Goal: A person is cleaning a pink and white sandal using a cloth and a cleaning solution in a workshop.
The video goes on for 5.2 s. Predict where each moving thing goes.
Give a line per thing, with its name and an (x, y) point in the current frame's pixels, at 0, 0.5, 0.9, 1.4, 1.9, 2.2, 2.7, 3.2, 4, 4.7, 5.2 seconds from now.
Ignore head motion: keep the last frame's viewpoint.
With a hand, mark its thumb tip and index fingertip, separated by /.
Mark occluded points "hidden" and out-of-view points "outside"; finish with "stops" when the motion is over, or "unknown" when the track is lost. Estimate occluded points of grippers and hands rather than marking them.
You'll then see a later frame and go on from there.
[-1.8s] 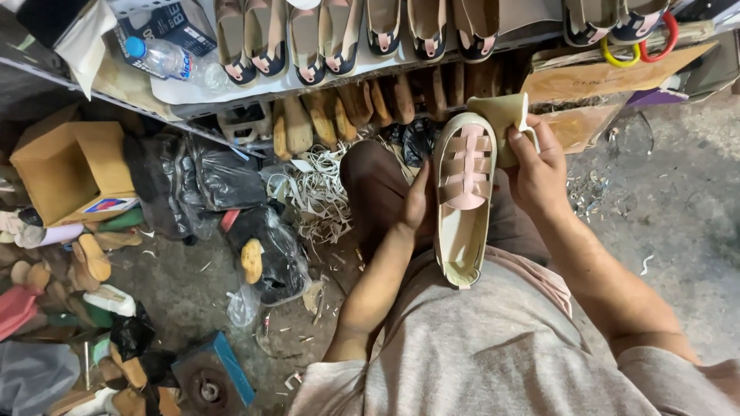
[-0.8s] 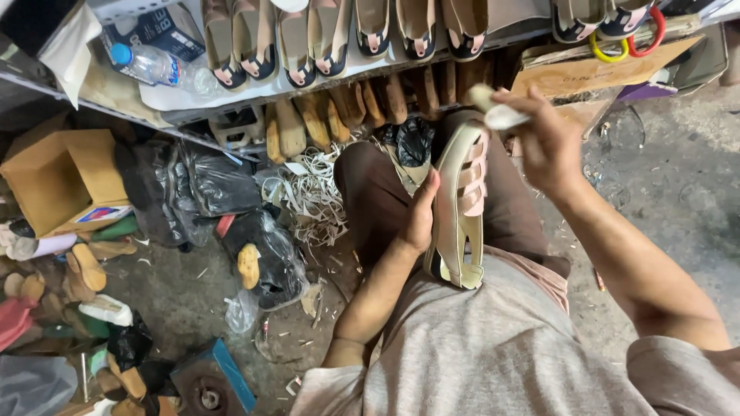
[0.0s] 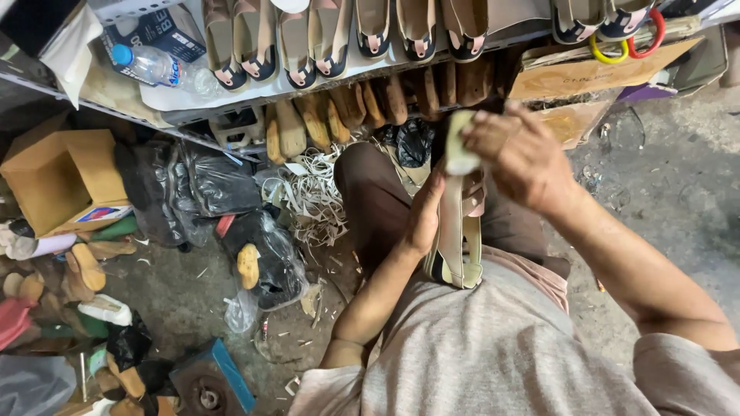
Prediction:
pink and white strapped sandal: (458, 202) (458, 202) (456, 204) (456, 202) (457, 203) (456, 202) (457, 201) (453, 201) (454, 199) (441, 198) (417, 182)
folded beige cleaning cloth: (462, 143) (464, 139) (449, 168) (452, 166) (460, 156) (448, 180) (450, 179) (455, 166) (463, 132) (468, 138) (443, 155)
left hand: (448, 175)/(463, 154) (444, 176)/(453, 150) (437, 180)/(454, 164) (425, 165)/(451, 155) (417, 162)/(455, 153) (416, 162)/(445, 151) (416, 163)/(447, 155) (425, 162)/(435, 147) (425, 167)/(437, 150) (414, 171)/(477, 197) (413, 164)/(479, 184)
right hand: (474, 159)/(459, 144) (481, 162)/(464, 144) (472, 165)/(459, 159) (466, 172)/(452, 163) (473, 172)/(456, 165) (463, 201)/(452, 187) (470, 203)/(449, 188) (482, 164)/(467, 151) (479, 147)/(467, 133) (477, 155)/(466, 141) (464, 161)/(444, 158)

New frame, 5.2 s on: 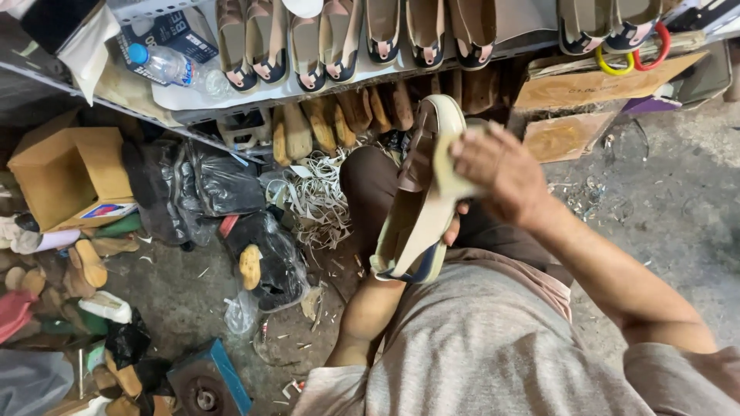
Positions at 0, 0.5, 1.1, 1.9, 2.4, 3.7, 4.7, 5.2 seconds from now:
pink and white strapped sandal: (424, 191) (423, 193) (426, 192) (444, 186) (458, 197) (456, 200) (456, 201) (459, 210)
folded beige cleaning cloth: (452, 165) (448, 182) (463, 161) (472, 184) (463, 159) (480, 134) (490, 140) (468, 147)
left hand: (421, 174)/(485, 195) (385, 180)/(439, 192) (379, 188)/(431, 194) (376, 190)/(424, 188) (424, 168)/(479, 161) (417, 167)/(467, 160) (418, 179)/(471, 171) (419, 182)/(462, 166)
right hand: (472, 172)/(453, 169) (480, 187)/(458, 180) (487, 172)/(467, 160) (488, 197)/(470, 179) (480, 161)/(470, 149) (499, 134)/(487, 131) (506, 136)/(496, 135) (481, 163)/(472, 150)

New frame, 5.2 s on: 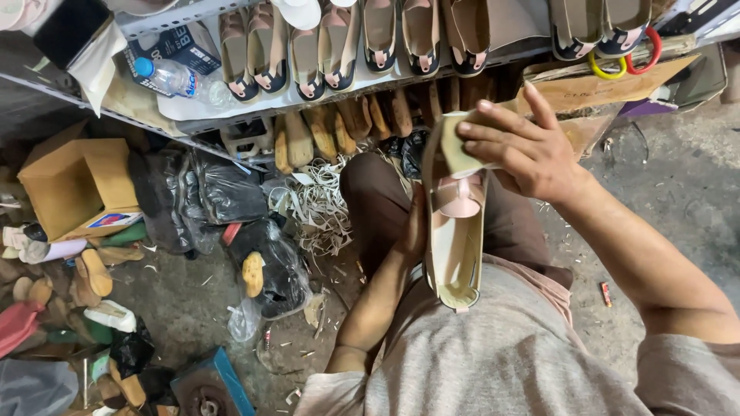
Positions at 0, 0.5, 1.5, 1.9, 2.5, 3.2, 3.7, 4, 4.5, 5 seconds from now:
pink and white strapped sandal: (456, 208) (449, 204) (439, 191) (427, 185) (428, 186) (429, 184) (424, 188) (414, 173) (413, 178) (421, 173)
folded beige cleaning cloth: (462, 144) (469, 141) (465, 139) (495, 122) (446, 148) (448, 146) (464, 136) (443, 196) (436, 186) (497, 138)
left hand: (416, 181)/(459, 165) (413, 180)/(461, 164) (400, 167)/(449, 158) (395, 156)/(442, 143) (358, 162)/(394, 150) (355, 164)/(386, 153) (353, 160)/(381, 149) (350, 162)/(376, 153) (391, 131)/(421, 123) (388, 143)/(414, 135)
right hand: (475, 160)/(466, 148) (480, 149)/(468, 144) (483, 144)/(475, 143) (503, 137)/(497, 124) (472, 167)/(448, 150) (467, 168)/(448, 152) (479, 158)/(467, 140) (477, 178)/(451, 180) (449, 196)/(433, 186) (510, 150)/(492, 143)

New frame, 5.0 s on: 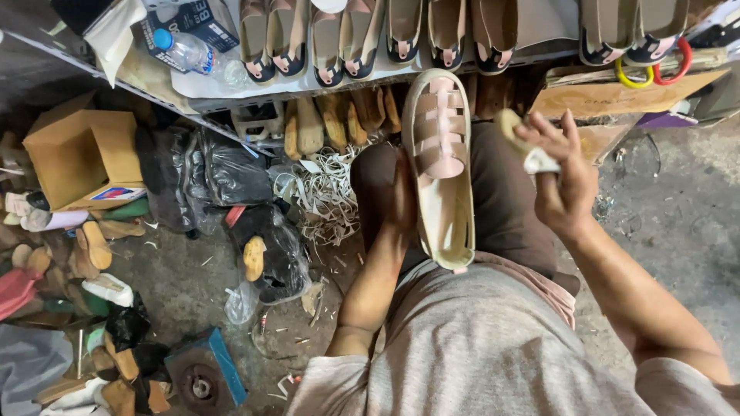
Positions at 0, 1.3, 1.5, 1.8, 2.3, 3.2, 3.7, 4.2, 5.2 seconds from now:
pink and white strapped sandal: (442, 171) (463, 174) (459, 175) (465, 177) (462, 180) (453, 189) (470, 220) (487, 213) (477, 200)
folded beige cleaning cloth: (523, 141) (471, 172) (474, 175) (469, 156) (464, 159) (541, 96) (473, 102) (508, 98) (489, 202)
left hand: (412, 138)/(436, 132) (422, 161)/(458, 153) (420, 162)/(447, 151) (435, 161)/(444, 143) (426, 172)/(445, 155) (414, 174)/(468, 177) (430, 198)/(462, 193) (441, 245)/(476, 228) (408, 213)/(470, 194)
right hand: (535, 155)/(518, 146) (483, 194)/(472, 180) (500, 177)/(491, 160) (476, 164)/(470, 152) (472, 183)/(462, 165) (555, 101)/(539, 89) (489, 101)/(478, 91) (525, 98)/(515, 85) (501, 219)/(491, 203)

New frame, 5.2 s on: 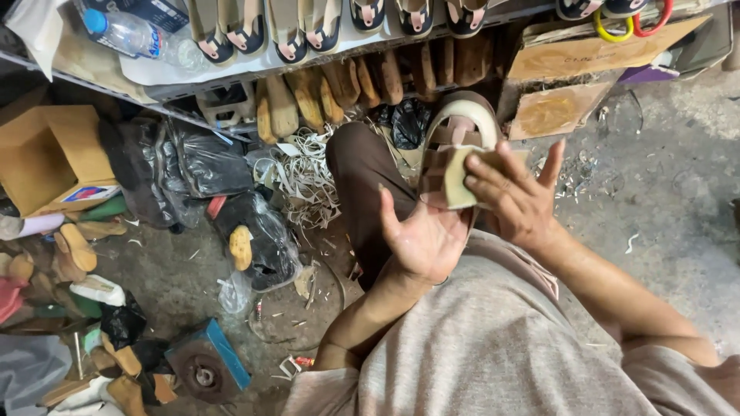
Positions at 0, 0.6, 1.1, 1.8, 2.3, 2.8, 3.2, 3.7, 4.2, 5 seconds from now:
pink and white strapped sandal: (452, 176) (444, 177) (445, 177) (436, 166) (431, 164) (437, 171) (430, 153) (435, 163) stops
folded beige cleaning cloth: (465, 176) (524, 145) (467, 163) (489, 159) (474, 160) (465, 154) (462, 150) (457, 155) (518, 140) (464, 130)
left hand: (382, 194)/(444, 169) (370, 190)/(433, 150) (376, 195)/(434, 154) (356, 187)/(424, 139) (351, 185)/(419, 137) (363, 201)/(425, 148) (359, 203)/(429, 151) (365, 201)/(430, 145) (338, 182)/(413, 124) (368, 193)/(431, 134)
right hand: (478, 193)/(467, 177) (546, 153)/(538, 142) (471, 178)/(473, 155) (497, 170)/(484, 163) (488, 172)/(476, 156) (462, 166)/(463, 155) (465, 158)/(457, 146) (460, 159)/(457, 147) (517, 138)/(521, 133) (455, 128)/(464, 115)

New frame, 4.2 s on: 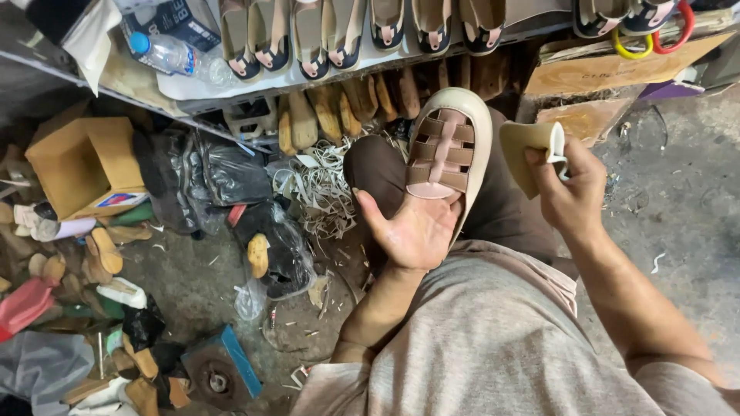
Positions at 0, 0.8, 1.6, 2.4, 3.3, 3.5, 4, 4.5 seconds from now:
pink and white strapped sandal: (446, 165) (449, 169) (442, 162) (440, 159) (443, 155) (445, 152) (451, 154) (470, 152)
folded beige cleaning cloth: (532, 153) (477, 142) (498, 134) (521, 130) (520, 147) (506, 168) (472, 177) (441, 175)
left hand: (353, 190)/(428, 135) (382, 201)/(445, 146) (357, 185)/(434, 130) (349, 172)/(421, 129) (352, 168)/(434, 121) (354, 165)/(440, 118) (371, 181)/(439, 135) (416, 190)/(450, 142)
right hand: (532, 150)/(536, 146) (468, 140)/(478, 127) (497, 146)/(497, 130) (525, 138)/(517, 130) (520, 160)/(513, 152) (505, 178)/(509, 168) (477, 188)/(472, 170) (455, 195)/(445, 174)

